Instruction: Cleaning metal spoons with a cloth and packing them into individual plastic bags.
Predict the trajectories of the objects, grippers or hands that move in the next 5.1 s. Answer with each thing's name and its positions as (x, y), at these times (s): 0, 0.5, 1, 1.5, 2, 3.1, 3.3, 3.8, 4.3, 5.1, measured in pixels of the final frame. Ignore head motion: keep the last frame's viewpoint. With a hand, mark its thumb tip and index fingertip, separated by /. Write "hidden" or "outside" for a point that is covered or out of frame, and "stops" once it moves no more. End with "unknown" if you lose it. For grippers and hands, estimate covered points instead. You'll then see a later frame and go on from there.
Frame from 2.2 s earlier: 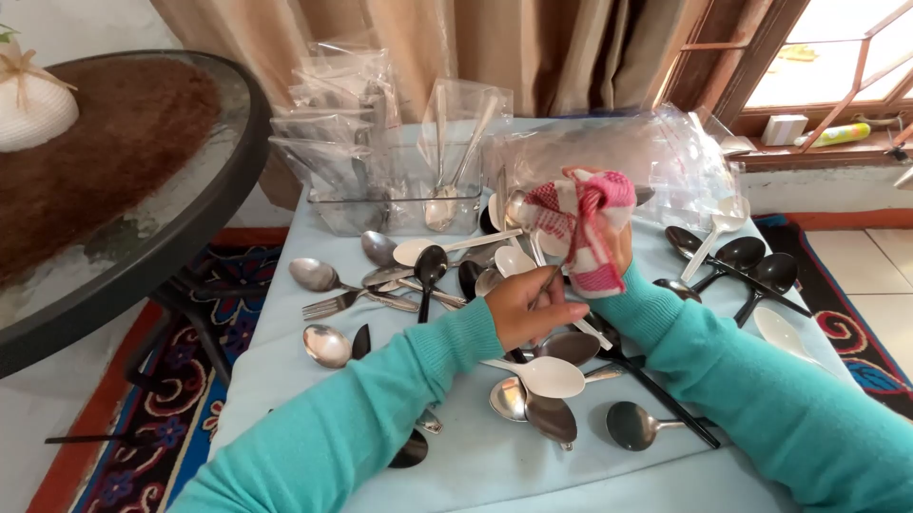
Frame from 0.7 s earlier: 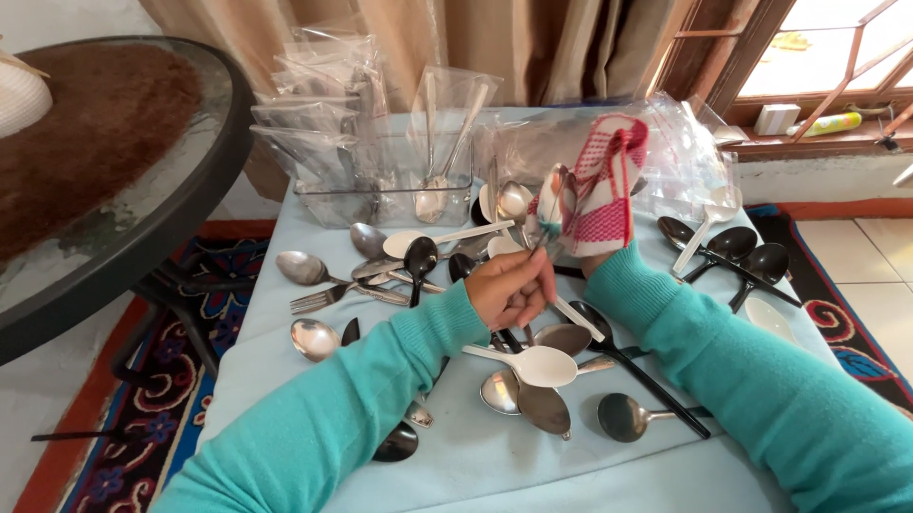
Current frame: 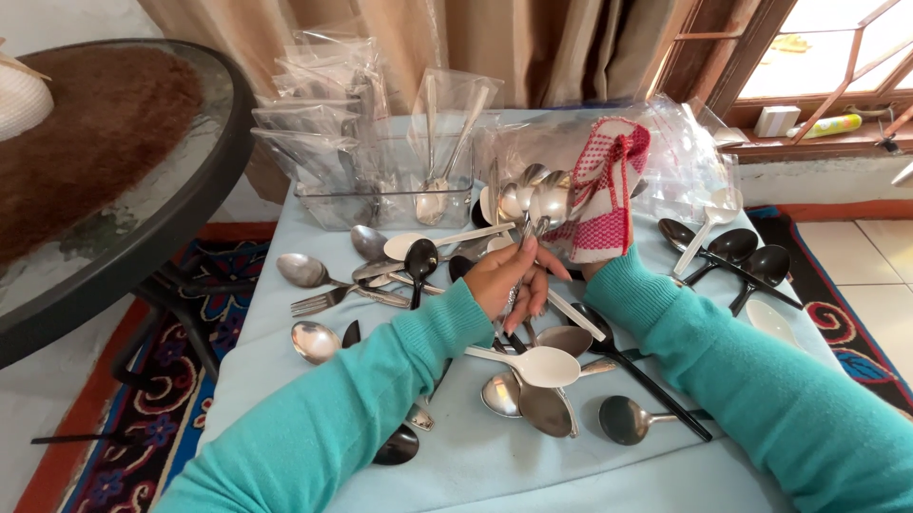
red and white checked cloth: (602, 191) (599, 191) (594, 193) (590, 193) (573, 186) (560, 196) (581, 184) (553, 212) (598, 179) (556, 236)
bunch of metal spoons: (529, 235) (531, 228) (512, 227) (525, 239) (521, 250) (519, 258) (524, 246) (520, 262) (539, 236) (531, 189)
left hand: (529, 236)/(563, 270) (534, 242)/(560, 269) (509, 224)/(544, 253) (537, 247)/(533, 246) (535, 259)/(537, 262) (540, 261)/(542, 256) (541, 255)/(543, 257) (537, 249)/(545, 246) (541, 268)/(547, 235) (558, 270)/(541, 222)
right hand: (643, 291)/(627, 269) (646, 312)/(633, 289) (599, 185)/(589, 166) (618, 185)/(607, 172) (553, 186)/(576, 176) (523, 213)/(556, 174) (549, 186)/(581, 169) (527, 224)/(540, 188) (568, 181)/(606, 162) (508, 252)/(504, 212)

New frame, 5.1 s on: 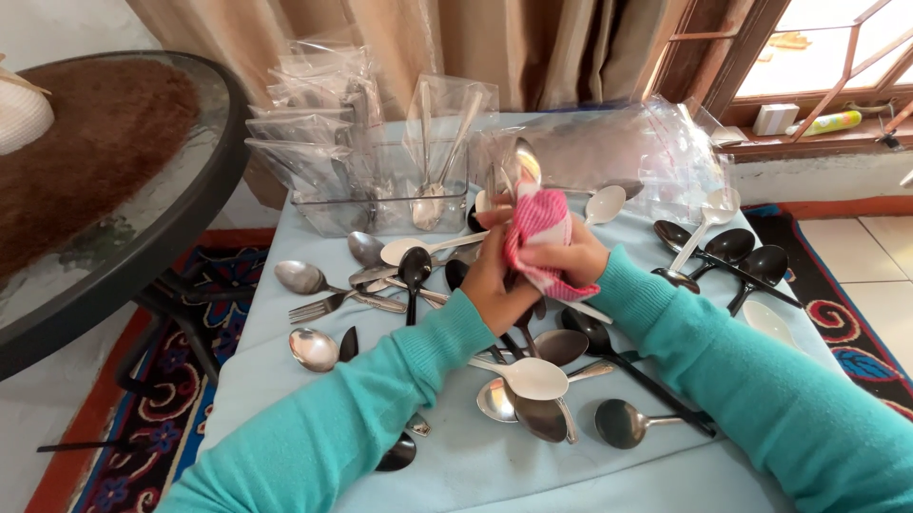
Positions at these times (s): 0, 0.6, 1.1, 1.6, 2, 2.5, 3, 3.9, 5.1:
red and white checked cloth: (542, 239) (525, 234) (558, 226) (529, 249) (521, 242) (571, 190) (544, 302) stops
bunch of metal spoons: (522, 192) (519, 183) (556, 170) (510, 194) (502, 185) (503, 204) (462, 200) (490, 204) (539, 199)
clear plastic bag: hidden hidden hidden hidden hidden hidden (579, 156) (573, 128) (501, 171)
left hand: (551, 272)/(534, 225) (541, 278)/(521, 222) (464, 318)/(452, 280) (500, 290)/(493, 260) (520, 255)/(520, 232) (506, 243)/(532, 227) (508, 247)/(530, 232) (506, 252)/(517, 238) (526, 270)/(509, 208)
right hand: (500, 255)/(495, 216) (494, 252)/(505, 217) (524, 231)/(618, 131) (499, 244)/(550, 162) (495, 241)/(516, 162) (547, 186)/(582, 160) (558, 174)/(551, 155) (559, 209)/(580, 135) (514, 200)/(517, 238)

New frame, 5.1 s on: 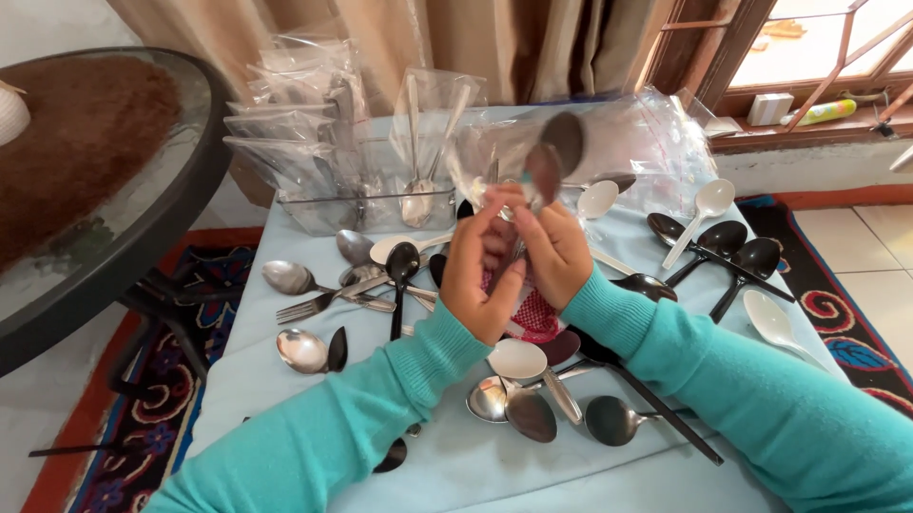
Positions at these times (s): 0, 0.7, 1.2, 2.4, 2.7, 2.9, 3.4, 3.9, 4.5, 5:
bunch of metal spoons: (531, 192) (589, 159) (569, 170) (643, 155) (662, 149) (640, 161) (541, 186) (576, 172) (573, 180) (532, 201)
clear plastic bag: (492, 164) (499, 182) (500, 192) (550, 182) (526, 182) (468, 166) (396, 142) (422, 158) (445, 194) (420, 173)
left hand: (520, 264)/(501, 201) (418, 186)/(422, 158) (485, 232)/(466, 141) (511, 268)/(526, 234) (492, 202)/(508, 195) (413, 158)/(431, 150) (318, 132)/(358, 93) (341, 127)/(386, 119) (474, 194)/(482, 179) (438, 172)/(446, 166)
right hand: (505, 194)/(509, 232) (581, 147)/(535, 170) (563, 162)/(524, 150) (647, 138)/(599, 150) (656, 136)/(620, 154) (645, 142)/(609, 166) (544, 199)/(510, 223) (568, 197)/(543, 219) (536, 196)/(541, 215) (533, 195)/(492, 222)

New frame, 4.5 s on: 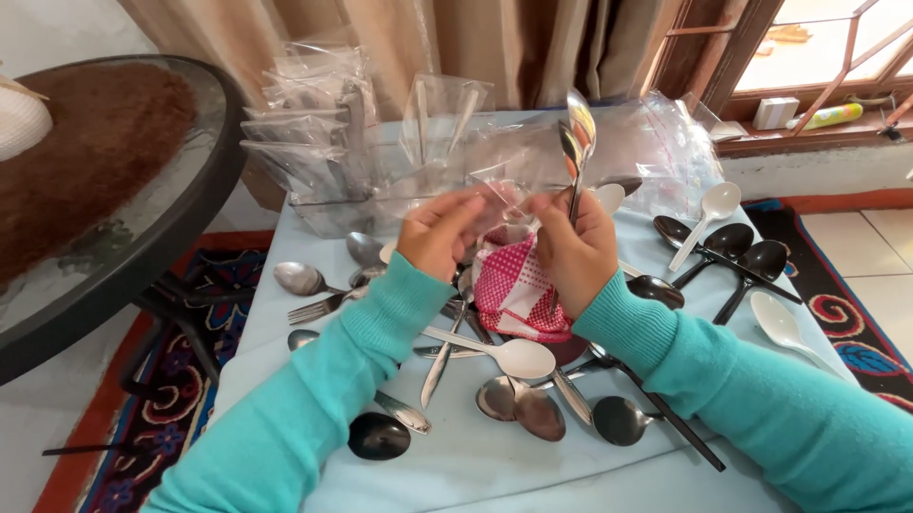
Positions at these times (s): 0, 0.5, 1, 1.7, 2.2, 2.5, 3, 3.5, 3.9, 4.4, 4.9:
bunch of metal spoons: (576, 185) (536, 206) (525, 232) (519, 249) (515, 242) (512, 242) (439, 188) (455, 229) (480, 281) (493, 306) (517, 263)
clear plastic bag: (449, 200) (425, 178) (405, 180) (438, 200) (433, 199) (441, 197) (383, 174) (441, 229) (484, 281) (493, 306) (524, 242)
left hand: (478, 199)/(486, 184) (443, 177)/(451, 171) (422, 167)/(429, 158) (460, 190)/(464, 189) (452, 199)/(452, 190) (501, 231)/(494, 227) (429, 173)/(429, 189) (517, 247)/(471, 156) (510, 229)/(498, 172) (491, 213)/(446, 143) (531, 259)/(527, 237)
right hand: (540, 201)/(544, 219) (536, 200)/(496, 227) (517, 212)/(491, 258) (504, 239)/(496, 279) (503, 242)/(490, 276) (498, 244)/(492, 282) (497, 238)/(477, 221) (537, 192)/(490, 207) (566, 191)/(509, 187) (480, 250)/(479, 213) (541, 180)/(550, 142)

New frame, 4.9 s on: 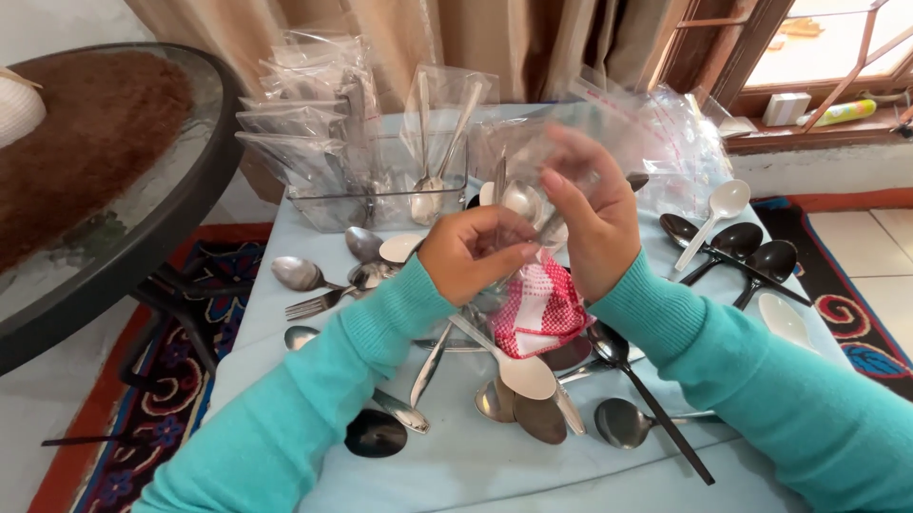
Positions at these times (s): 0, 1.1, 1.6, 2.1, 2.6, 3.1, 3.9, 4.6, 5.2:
bunch of metal spoons: (521, 256) (516, 244) (514, 249) (522, 255) (526, 262) (518, 257) (519, 281) (521, 274) (444, 75)
clear plastic bag: (528, 235) (518, 230) (522, 242) (528, 247) (527, 255) (517, 255) (521, 271) (522, 267) (441, 65)
left hand: (535, 253)/(531, 230) (491, 194)/(490, 152) (497, 217)/(497, 209) (513, 235)/(504, 209) (512, 232)/(509, 213) (505, 229)/(496, 218) (476, 204)/(492, 196) (500, 220)/(479, 185) (444, 194)/(485, 202)
right hand: (547, 171)/(557, 132) (542, 201)/(539, 177) (572, 172)/(546, 193) (520, 204)/(528, 205) (508, 218)/(511, 209) (560, 180)/(541, 177) (536, 195)/(524, 181) (506, 213)/(518, 209) (469, 9)/(470, 3)

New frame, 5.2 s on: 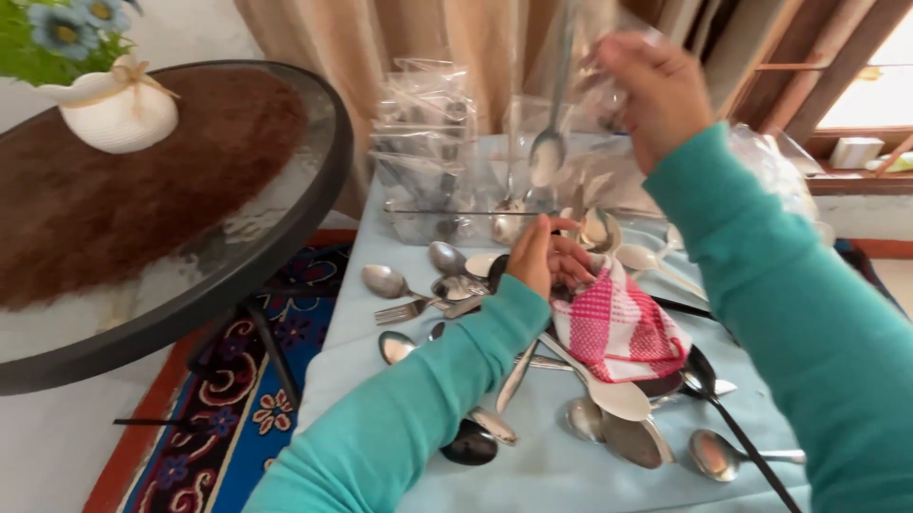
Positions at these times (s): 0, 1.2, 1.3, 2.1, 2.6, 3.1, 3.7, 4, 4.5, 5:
red and white checked cloth: (619, 328) (621, 300) (637, 301) (747, 253) (785, 262) stops
bunch of metal spoons: (556, 107) (505, 174) stops
clear plastic bag: (568, 100) (529, 159) stops
metal spoon: hidden (613, 260) (613, 260) (613, 260) (613, 260) (613, 260) (618, 259) (665, 207) (700, 208) (726, 201)
slim metal utensil: hidden (598, 212) (598, 212) (598, 212) (598, 212) (598, 212) (598, 212) (611, 232) (627, 252) (667, 240)
left hand: (543, 216)/(577, 226) (593, 259)/(612, 240) (593, 254)/(615, 240) (589, 288)/(605, 282) (610, 300)/(601, 285) (603, 297)/(592, 291) (605, 293)/(583, 240) (593, 298)/(584, 268) (605, 299)/(595, 281) (626, 291)/(636, 249)
right hand: (602, 51)/(600, 46) (589, 349)/(598, 256) (612, 332)/(611, 253) (634, 314)/(627, 290) (633, 322)/(623, 292) (622, 329)/(631, 298) (655, 297)/(654, 282) (703, 258)/(700, 245) (731, 252)/(730, 216) (750, 247)/(736, 221)

